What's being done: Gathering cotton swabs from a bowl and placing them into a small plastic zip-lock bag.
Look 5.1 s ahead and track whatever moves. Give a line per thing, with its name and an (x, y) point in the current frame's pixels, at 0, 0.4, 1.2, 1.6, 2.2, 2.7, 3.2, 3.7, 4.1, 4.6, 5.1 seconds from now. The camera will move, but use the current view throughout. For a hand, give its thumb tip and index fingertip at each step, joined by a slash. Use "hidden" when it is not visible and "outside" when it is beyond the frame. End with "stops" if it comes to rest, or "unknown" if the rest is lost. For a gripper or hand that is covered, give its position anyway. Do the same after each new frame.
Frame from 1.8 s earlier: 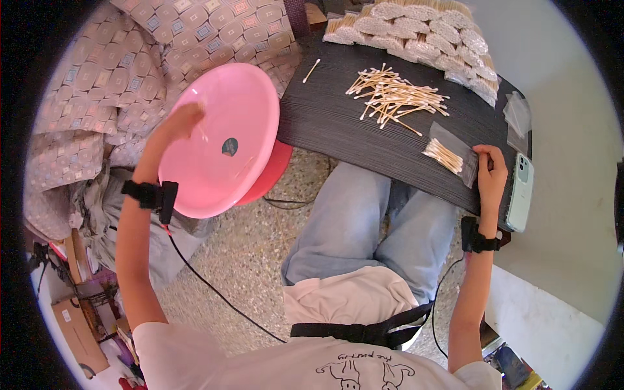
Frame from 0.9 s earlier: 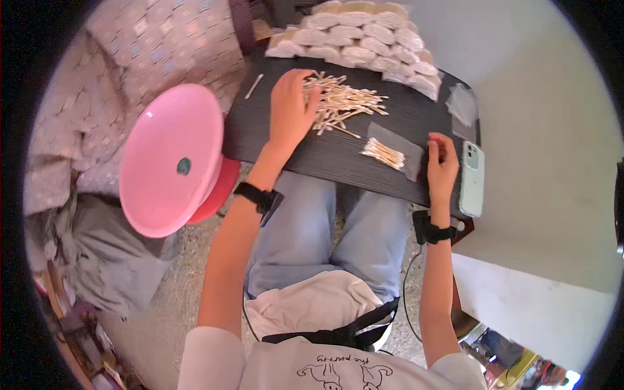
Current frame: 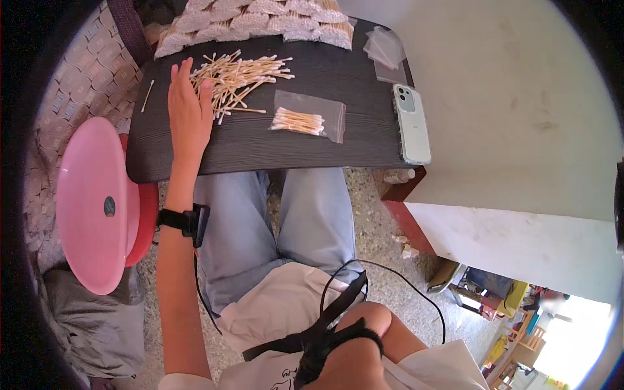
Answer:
single cotton swab: (131, 220) (131, 220) (131, 220) (131, 220) (131, 220) (134, 217) (144, 178) (164, 129) (190, 85) hidden hidden
left hand: (207, 79)/(190, 60) (210, 77)/(193, 59) (209, 76)/(193, 59) (190, 91)/(180, 65) (91, 212)/(89, 205) (131, 232)/(125, 217) (119, 221)/(118, 218) (212, 102)/(203, 96) (203, 92)/(199, 104) (196, 84)/(181, 71) (194, 83)/(190, 73)
right hand: outside outside outside outside (448, 114)/(440, 109) (370, 126)/(359, 120) (363, 134)/(354, 131) (342, 133)/(337, 130) (338, 138)/(331, 125) (265, 87)/(249, 63) (261, 75)/(253, 65)

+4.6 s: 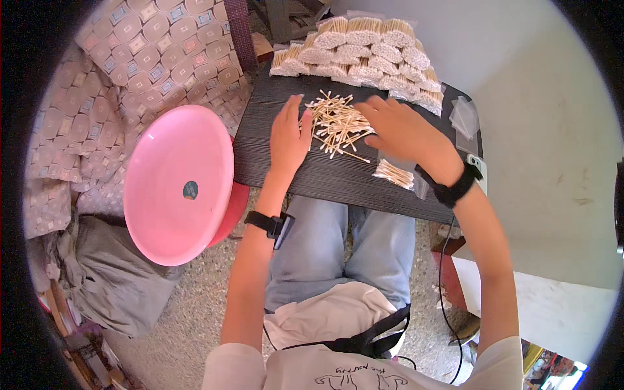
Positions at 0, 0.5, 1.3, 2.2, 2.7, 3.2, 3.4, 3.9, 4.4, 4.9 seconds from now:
bunch of cotton swabs: hidden (354, 110) (413, 95) (443, 142) (393, 167) (383, 155) (381, 162) (365, 162) (367, 174) (371, 193)
left hand: (306, 113)/(292, 96) (307, 113)/(301, 101) (324, 119)/(314, 101) (379, 151)/(384, 154) (346, 124)/(355, 126) (391, 147)/(397, 147) (378, 144)/(390, 155) (339, 144)/(360, 152) (343, 142)/(360, 154) (359, 163)/(376, 185)
right hand: (368, 137)/(359, 112) (361, 121)/(356, 110) (409, 95)/(410, 99) (444, 141)/(431, 154) (397, 169)/(390, 184) (384, 165)/(414, 133) (380, 164)/(407, 131) (367, 163)/(381, 142) (388, 168)/(394, 144) (374, 175)/(378, 146)

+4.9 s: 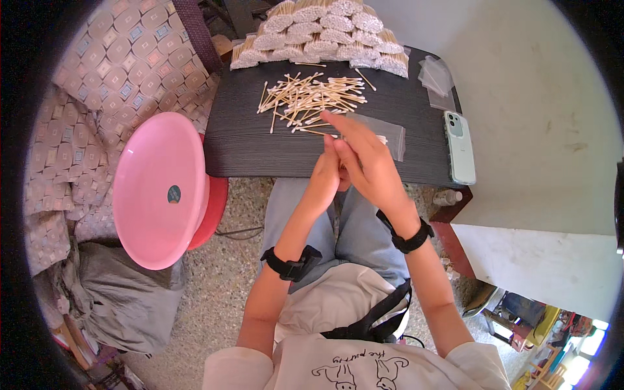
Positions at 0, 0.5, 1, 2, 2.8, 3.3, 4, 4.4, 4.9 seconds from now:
small zip-lock bag with cotton swabs: (384, 136) (384, 136) (384, 136) (384, 136) (377, 133) (385, 136) (379, 137) (375, 135) (371, 135)
bunch of cotton swabs: (341, 162) (354, 189) (392, 210) (375, 210) (412, 154) (415, 152) (398, 151) (390, 142) (389, 141)
left hand: (326, 135)/(350, 155) (342, 145)/(363, 177) (392, 187)/(390, 186) (373, 199)/(370, 202) (401, 155)/(394, 149) (391, 157)/(387, 159) (390, 157)/(387, 151) (394, 160)/(392, 155) (390, 156)/(389, 152)
right hand: (338, 141)/(336, 112) (363, 190)/(359, 169) (382, 213)/(381, 204) (379, 214)/(378, 203) (423, 162)/(423, 159) (425, 164)/(423, 160) (408, 157)/(406, 155) (397, 145)/(404, 124) (403, 152)/(405, 146)

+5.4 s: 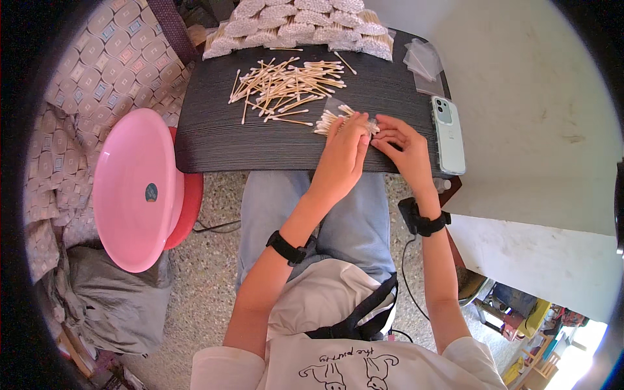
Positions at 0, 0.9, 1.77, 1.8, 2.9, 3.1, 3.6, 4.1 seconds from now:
small zip-lock bag with cotton swabs: (342, 121) (344, 121) (347, 130) (347, 130) (354, 134) stops
left hand: (368, 138)/(367, 134) (359, 132)/(359, 135) (372, 151)/(372, 127) (372, 151)/(374, 128) (357, 151)/(348, 112) (356, 152)/(349, 115) (363, 148)/(355, 115) (362, 153)/(338, 110)
right hand: (378, 137)/(379, 120) (373, 134)/(370, 118) (376, 147)/(381, 144) (376, 149)/(381, 146) (378, 153)/(383, 144) (369, 148)/(374, 126) (374, 139)/(372, 134) (373, 138)/(375, 140)

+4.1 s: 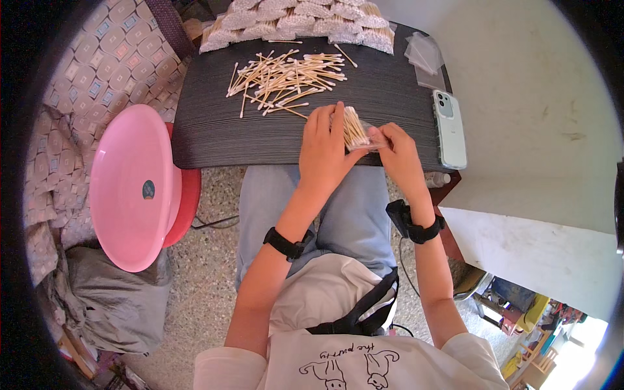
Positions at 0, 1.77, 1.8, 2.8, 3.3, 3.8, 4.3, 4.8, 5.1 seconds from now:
small zip-lock bag with cotton swabs: (355, 131) (355, 139) (354, 139) (344, 143) (337, 161) (346, 140) (338, 116) stops
bunch of cotton swabs: hidden hidden hidden hidden hidden hidden hidden (317, 72) (330, 65)
left hand: (363, 146)/(339, 104) (332, 118)/(343, 125) (331, 117)/(342, 124) (317, 122)/(333, 128) (320, 129)/(323, 146) (331, 123)/(325, 105) (338, 133)/(348, 110) (343, 133)/(351, 114) (342, 132)/(350, 115)
right hand: (374, 132)/(376, 134) (367, 127)/(364, 130) (368, 126)/(364, 129) (367, 132)/(360, 131) (343, 154)/(346, 153) (358, 126)/(358, 135) (345, 84)/(351, 59) (318, 83)/(322, 68) (339, 73)/(341, 66)

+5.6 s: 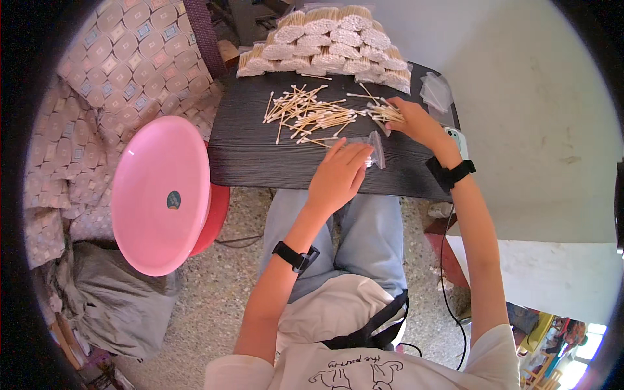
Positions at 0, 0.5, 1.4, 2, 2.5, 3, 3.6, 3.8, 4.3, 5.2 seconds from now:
small zip-lock bag with cotton swabs: (360, 150) (359, 151) (357, 152) (357, 152) (357, 152) (357, 152) (359, 149) (354, 149) (347, 160) (343, 164)
bunch of cotton swabs: (389, 114) (410, 108) (372, 180) (365, 185) (364, 184) (366, 191) (396, 152) (385, 157) (377, 162) (367, 163)
left hand: (362, 164)/(370, 149) (361, 165)/(370, 149) (363, 150)/(386, 154) (330, 147)/(358, 154) (376, 185)/(373, 163) (360, 187)/(360, 177) (387, 165)/(377, 153) (376, 163)/(370, 157) (368, 172)/(364, 167) (367, 175)/(364, 172)
right hand: (385, 118)/(387, 102) (408, 112)/(416, 116) (366, 181)/(358, 182) (362, 175)/(366, 185) (368, 171)/(369, 176) (367, 198)/(369, 184) (402, 156)/(403, 158) (390, 160)/(393, 164) (382, 167)/(384, 167) (371, 171)/(377, 165)

